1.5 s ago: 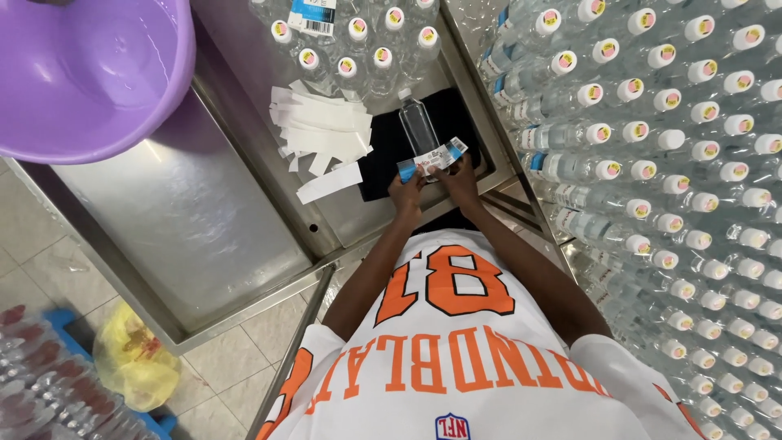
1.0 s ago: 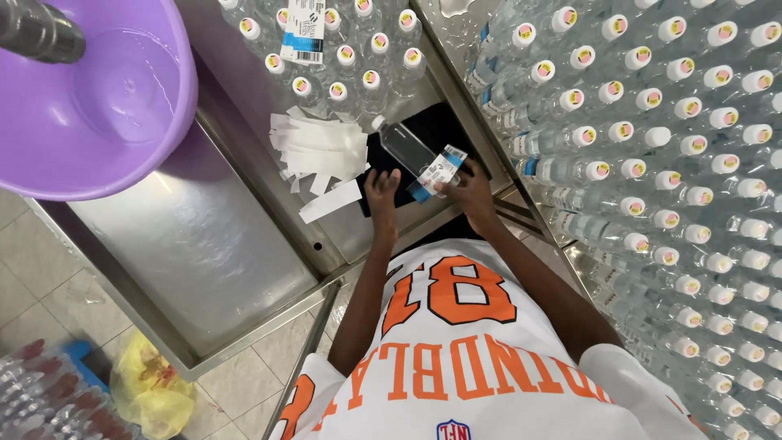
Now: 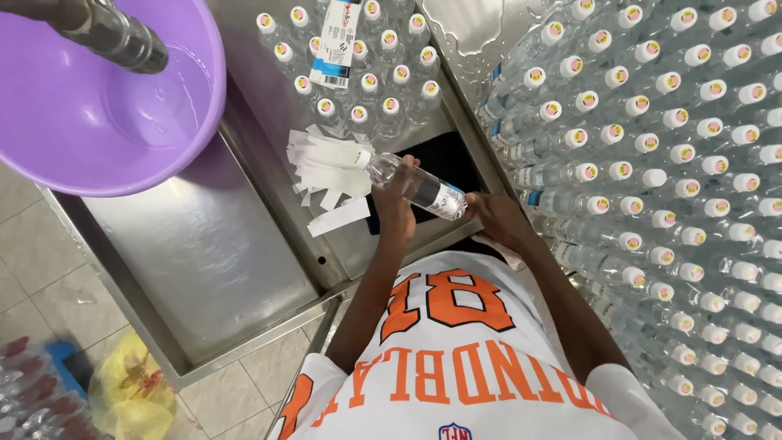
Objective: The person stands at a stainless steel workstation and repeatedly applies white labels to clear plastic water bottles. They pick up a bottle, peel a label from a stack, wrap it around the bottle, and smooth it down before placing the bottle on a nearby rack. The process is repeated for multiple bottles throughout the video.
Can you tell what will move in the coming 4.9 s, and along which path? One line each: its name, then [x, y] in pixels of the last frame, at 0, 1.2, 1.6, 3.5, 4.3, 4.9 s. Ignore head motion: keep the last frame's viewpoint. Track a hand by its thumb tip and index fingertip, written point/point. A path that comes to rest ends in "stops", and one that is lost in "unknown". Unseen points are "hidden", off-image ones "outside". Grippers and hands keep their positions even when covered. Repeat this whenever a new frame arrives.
clear plastic water bottle: [413, 185] [478, 205] [511, 113] hidden hidden hidden
white and blue bottle label: [450, 202] [438, 204] [459, 127] hidden hidden hidden
clear plastic water bottle: hidden hidden hidden outside [451, 175] [398, 194]
white and blue bottle label: hidden hidden hidden hidden [336, 30] [348, 84]
left hand: [408, 155]/[397, 153] [457, 213]/[446, 183] [415, 191]/[387, 163] [341, 97]/[339, 78] [339, 92]/[339, 76] [308, 135]/[300, 118]
right hand: [465, 195]/[465, 212] [478, 239]/[483, 171] [542, 128]/[523, 82] outside [429, 163]/[448, 141] [399, 201]/[410, 176]

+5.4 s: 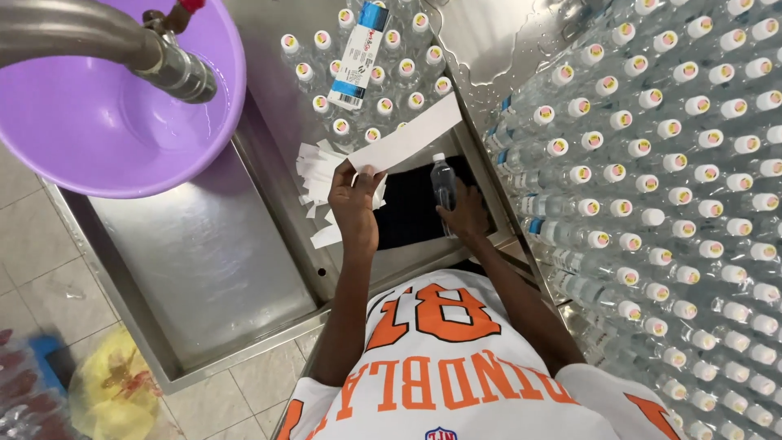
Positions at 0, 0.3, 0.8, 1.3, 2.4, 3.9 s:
clear plastic water bottle: [445, 193] [424, 207] [442, 209] stops
white and blue bottle label: [404, 138] [421, 154] [435, 167] [447, 192] [452, 191] [442, 207]
left hand: [369, 170]/[361, 158] [379, 170]/[368, 160] [420, 179]/[409, 168] [430, 185]/[428, 179] [449, 194]/[445, 186] [431, 176]/[433, 168]
right hand: [437, 207]/[459, 180] [424, 215]/[440, 188] [435, 188]/[441, 164] [434, 195]/[433, 177] [457, 193]/[455, 179] [491, 183]/[492, 173]

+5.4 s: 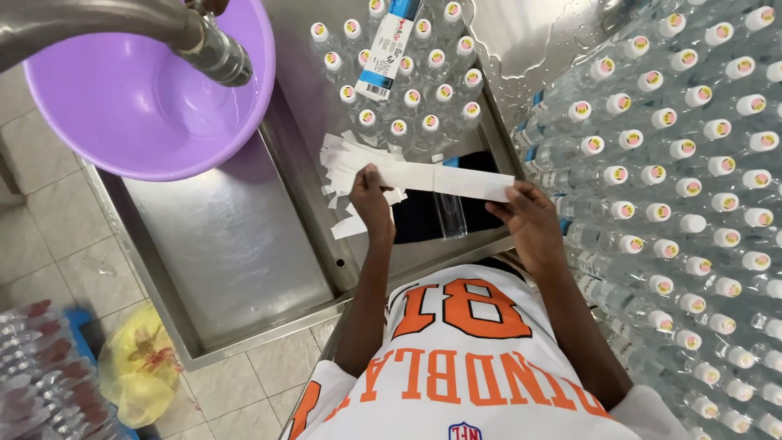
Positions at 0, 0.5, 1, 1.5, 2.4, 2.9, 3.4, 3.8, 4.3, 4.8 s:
clear plastic water bottle: [448, 204] [448, 204] [448, 204] [448, 204] [448, 204] [448, 204] [474, 194] [468, 218] [487, 229] [539, 249]
white and blue bottle label: [470, 181] [484, 186] [430, 218] [459, 216] [458, 219] [458, 218] [461, 212] [463, 216] [471, 220] [471, 235]
white label backing strip: [401, 175] [369, 162] hidden hidden hidden hidden hidden hidden hidden hidden
left hand: [370, 169]/[378, 166] [355, 164]/[337, 161] [408, 211]/[407, 209] [442, 221]/[438, 223] [443, 225]/[436, 227] [445, 224]/[440, 225] [442, 223]/[432, 221] [417, 190]/[416, 186] [439, 187]/[432, 189] [498, 210]/[472, 177]
right hand: [511, 188]/[508, 188] [509, 192]/[504, 183] [472, 238]/[460, 236] [474, 214]/[474, 222] [471, 219]/[473, 223] [468, 217]/[473, 225] [454, 220]/[476, 209] [462, 241]/[493, 198] [451, 226]/[465, 196] [468, 242]/[498, 190]

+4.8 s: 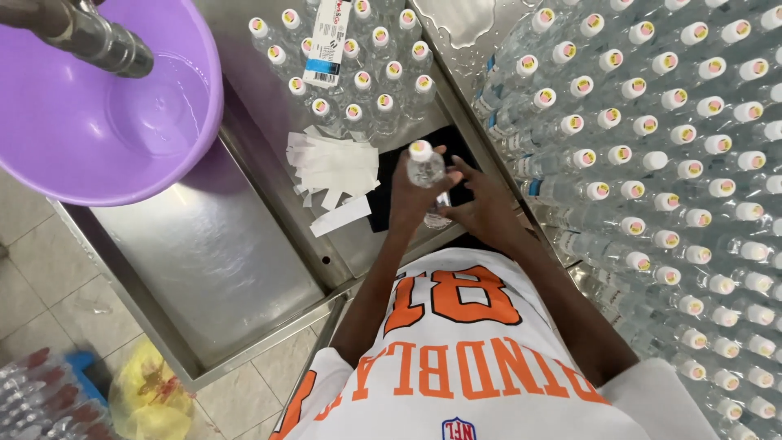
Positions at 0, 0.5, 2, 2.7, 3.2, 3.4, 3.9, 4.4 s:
clear plastic water bottle: [429, 181] [493, 163] [488, 46] hidden hidden hidden hidden hidden
white and blue bottle label: [439, 208] [451, 173] hidden hidden hidden hidden hidden hidden
clear plastic water bottle: hidden hidden hidden outside outside [426, 25] [416, 146] [404, 151]
white and blue bottle label: hidden hidden hidden hidden hidden hidden [324, 19] [339, 27]
left hand: [459, 178]/[430, 150] [456, 191]/[436, 159] [434, 145]/[429, 136] [462, 110]/[450, 91] [360, 159]/[355, 153] [323, 134]/[318, 120] [336, 84]/[329, 61] [327, 78]/[325, 69]
right hand: [436, 215]/[457, 158] [464, 169]/[502, 135] [494, 44]/[476, 58] outside unknown

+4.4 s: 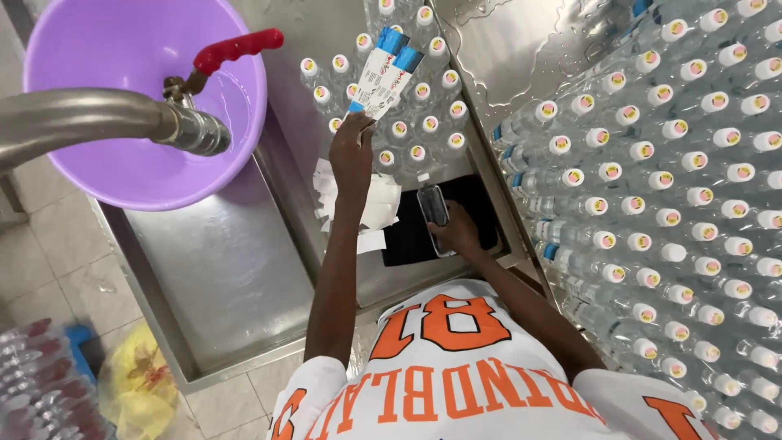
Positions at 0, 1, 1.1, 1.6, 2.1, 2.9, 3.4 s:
clear plastic water bottle: [436, 216] [478, 364] stops
white and blue bottle label: [390, 86] [483, 221] [492, 229] [502, 246] [500, 268] [526, 240] [527, 232]
left hand: [371, 128]/[371, 120] [467, 213]/[455, 185] [480, 226]/[465, 198] [482, 229]/[480, 222] [480, 228]/[481, 218] [501, 256]/[494, 222] [493, 236]/[486, 209]
right hand: [427, 223]/[446, 203] [464, 229]/[477, 205] [473, 236]/[485, 213] [484, 240]/[488, 223] [492, 246]/[504, 216] [576, 220]/[574, 218] [501, 256]/[515, 235]

